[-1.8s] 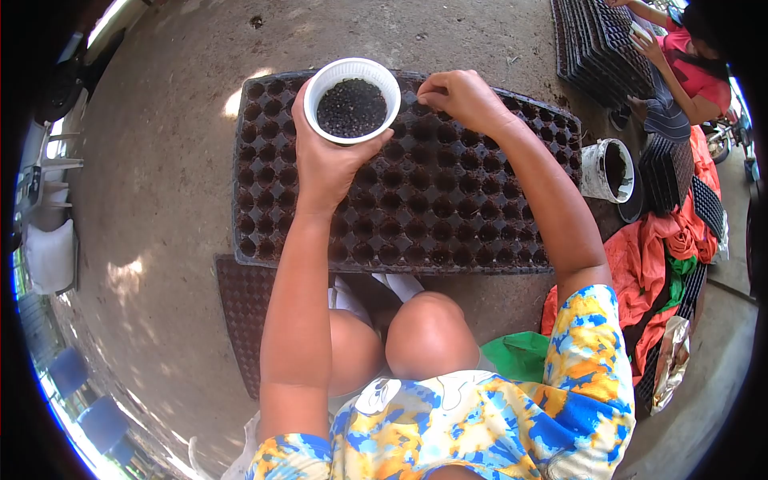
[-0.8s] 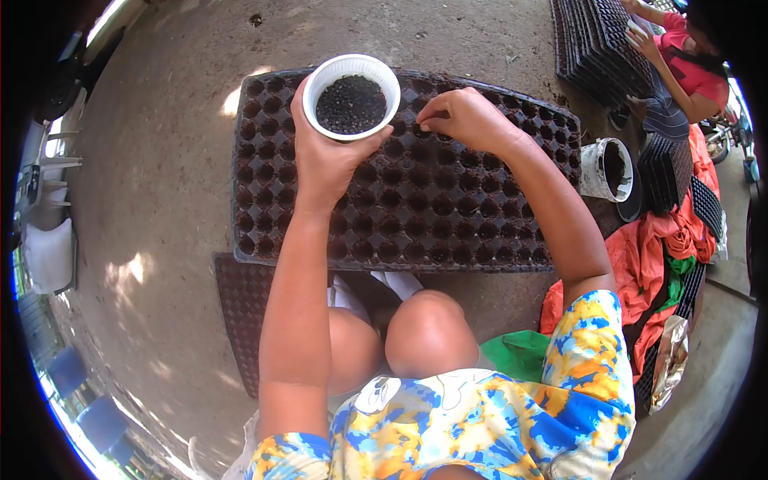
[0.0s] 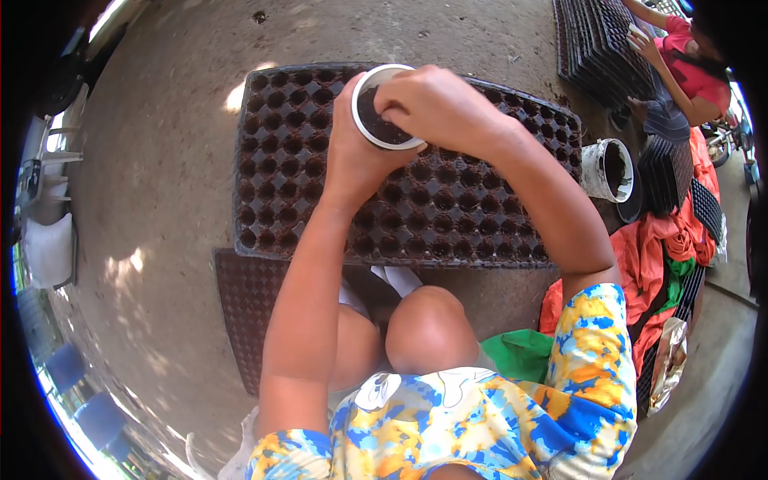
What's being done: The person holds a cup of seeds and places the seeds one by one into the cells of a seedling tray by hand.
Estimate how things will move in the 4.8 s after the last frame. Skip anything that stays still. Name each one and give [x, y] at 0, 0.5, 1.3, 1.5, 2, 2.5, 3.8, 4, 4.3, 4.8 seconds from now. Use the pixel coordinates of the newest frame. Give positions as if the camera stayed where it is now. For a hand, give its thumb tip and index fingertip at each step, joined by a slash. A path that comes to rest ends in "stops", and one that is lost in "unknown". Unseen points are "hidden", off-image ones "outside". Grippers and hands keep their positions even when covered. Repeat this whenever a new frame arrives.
white plastic cup of seeds: [386, 108] [362, 96] [358, 95] [381, 106] [366, 100] [357, 96] [366, 99] [386, 106] [400, 116] [363, 97]
left hand: [424, 145]/[372, 74] [399, 129]/[333, 71] [398, 131]/[333, 72] [413, 143]/[358, 76] [401, 135]/[341, 75] [395, 130]/[329, 72] [400, 136]/[339, 74] [416, 147]/[364, 78] [431, 157]/[383, 80] [395, 132]/[332, 71]
right hand: [393, 115]/[386, 109] [418, 125]/[425, 119] [424, 163]/[419, 155] [408, 128]/[404, 118] [418, 141]/[415, 135] [426, 172]/[421, 163] [430, 196]/[422, 188] [424, 142]/[414, 132] [404, 127]/[393, 115] [425, 225]/[416, 216]

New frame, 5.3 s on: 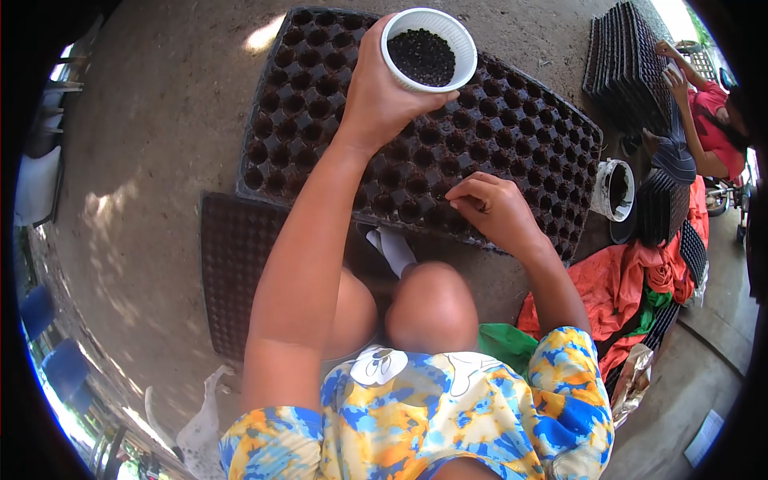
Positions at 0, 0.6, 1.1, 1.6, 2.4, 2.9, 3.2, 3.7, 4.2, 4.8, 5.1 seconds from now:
white plastic cup of seeds: [428, 50] [470, 88] [455, 75] [422, 50] [423, 49] [424, 49] [425, 50] [449, 69] [417, 47] stops
left hand: [452, 96]/[407, 18] [482, 132]/[462, 47] [470, 123]/[440, 38] [449, 93]/[400, 13] [447, 94]/[401, 18] [447, 95]/[400, 18] [450, 96]/[402, 17] [468, 120]/[441, 32] [447, 91]/[392, 10] stops
right hand: [455, 206]/[449, 197] [460, 97]/[456, 84] [464, 94]/[459, 79] [444, 215]/[438, 205] [448, 221]/[440, 212] [430, 224]/[426, 214] [430, 205]/[425, 194] [444, 77]/[446, 64] [409, 210]/[409, 199] [423, 188]/[424, 177] [430, 187]/[426, 176]

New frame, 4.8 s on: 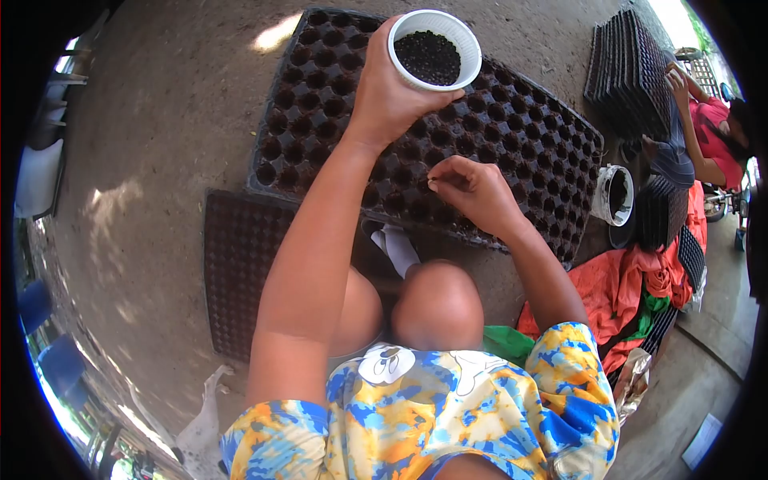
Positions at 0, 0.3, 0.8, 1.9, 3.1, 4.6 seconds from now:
white plastic cup of seeds: [434, 50] [435, 51] [435, 51] [426, 50] [413, 44] [403, 40]
left hand: [454, 93]/[410, 19] [455, 95]/[410, 20] [455, 94]/[411, 19] [450, 93]/[406, 21] [442, 84]/[391, 17] [434, 80]/[383, 16]
right hand: [434, 187]/[435, 177] [441, 187]/[437, 176] [441, 189]/[431, 183] [451, 152]/[448, 146] [450, 136]/[444, 127] [461, 109]/[456, 99]

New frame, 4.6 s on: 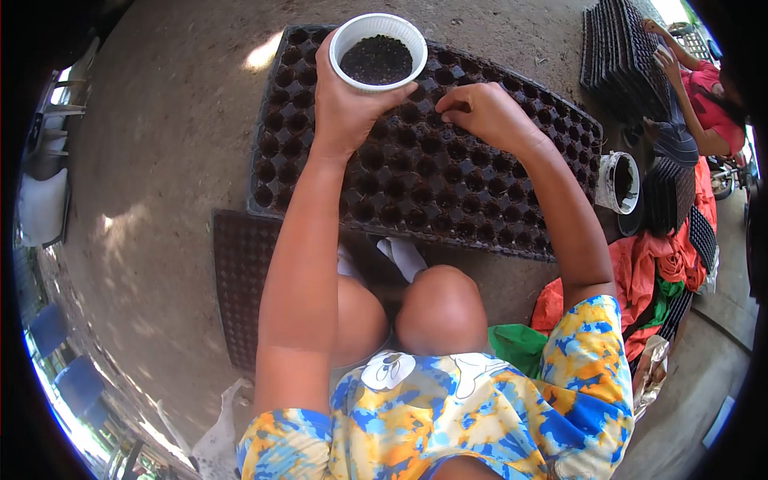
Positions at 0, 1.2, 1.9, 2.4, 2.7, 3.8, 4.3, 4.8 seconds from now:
white plastic cup of seeds: [378, 53] [381, 53] [394, 58] [403, 60] [392, 57] [370, 53] stops
left hand: [415, 89]/[355, 30] [418, 91]/[356, 30] [427, 95]/[370, 32] [433, 98]/[379, 29] [424, 93]/[367, 28] [404, 90]/[341, 28] [403, 89]/[339, 25] [409, 91]/[347, 28]
right hand: [448, 114]/[442, 105] [442, 78]/[442, 74] [434, 39]/[430, 35] [421, 52]/[414, 47] [408, 47]/[397, 40] [439, 51]/[449, 47] [421, 43]/[421, 37] [405, 29]/[402, 23]

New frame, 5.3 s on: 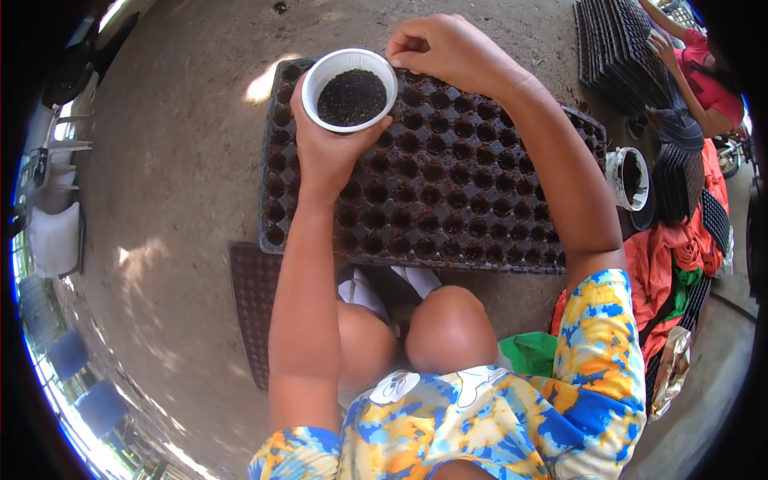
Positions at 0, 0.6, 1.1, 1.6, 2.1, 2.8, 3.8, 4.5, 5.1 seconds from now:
white plastic cup of seeds: [350, 91] [348, 91] [362, 96] [341, 92] [338, 96] [361, 106] [341, 102] [338, 102] [347, 104]
left hand: [389, 121]/[327, 66] [390, 120]/[325, 66] [403, 128]/[339, 67] [384, 122]/[313, 70] [381, 127]/[309, 71] [401, 140]/[338, 75] [384, 135]/[313, 76] [382, 134]/[313, 79] [389, 140]/[320, 80]
right hand: [393, 65]/[391, 60] [414, 75]/[411, 69] [373, 90]/[365, 88] [414, 115]/[412, 107] [412, 112]/[410, 104] [368, 109]/[367, 103] [413, 152]/[407, 147] [410, 150]/[404, 141] [410, 144]/[410, 136]

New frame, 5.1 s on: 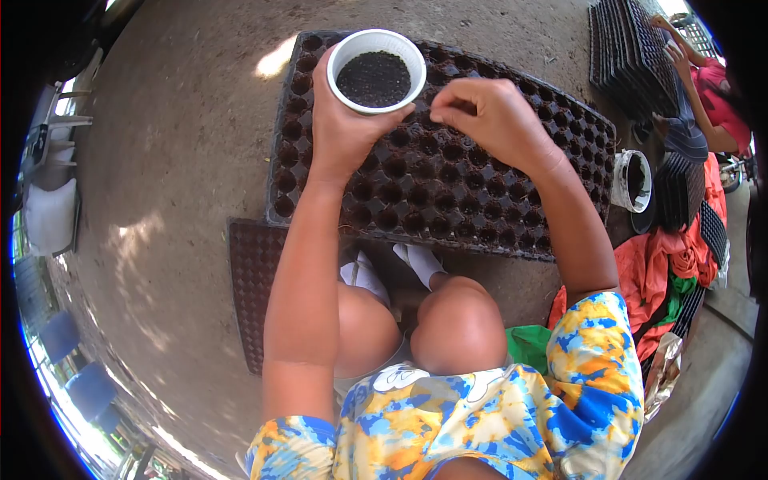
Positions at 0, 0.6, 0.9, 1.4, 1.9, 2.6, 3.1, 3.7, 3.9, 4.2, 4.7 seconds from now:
white plastic cup of seeds: [377, 72] [373, 74] [371, 71] [372, 71] [369, 71] [401, 84] [353, 75] [348, 74] [347, 74] [348, 76] [377, 84]
left hand: [416, 112]/[351, 46] [410, 113]/[345, 48] [409, 110]/[339, 46] [410, 110]/[340, 47] [407, 109]/[338, 47] [434, 121]/[388, 49] [391, 112]/[326, 51] [386, 106]/[315, 47] [385, 105]/[311, 46] [388, 107]/[314, 46] [410, 124]/[353, 50]
right hand: [437, 118]/[437, 110] [427, 143]/[421, 134] [431, 172]/[424, 162] [432, 187]/[420, 177] [430, 177]/[429, 172] [403, 96]/[393, 88] [415, 217]/[409, 208] [428, 230]/[422, 219] [425, 231]/[421, 221] [402, 216]/[400, 205] [371, 91]/[368, 80]

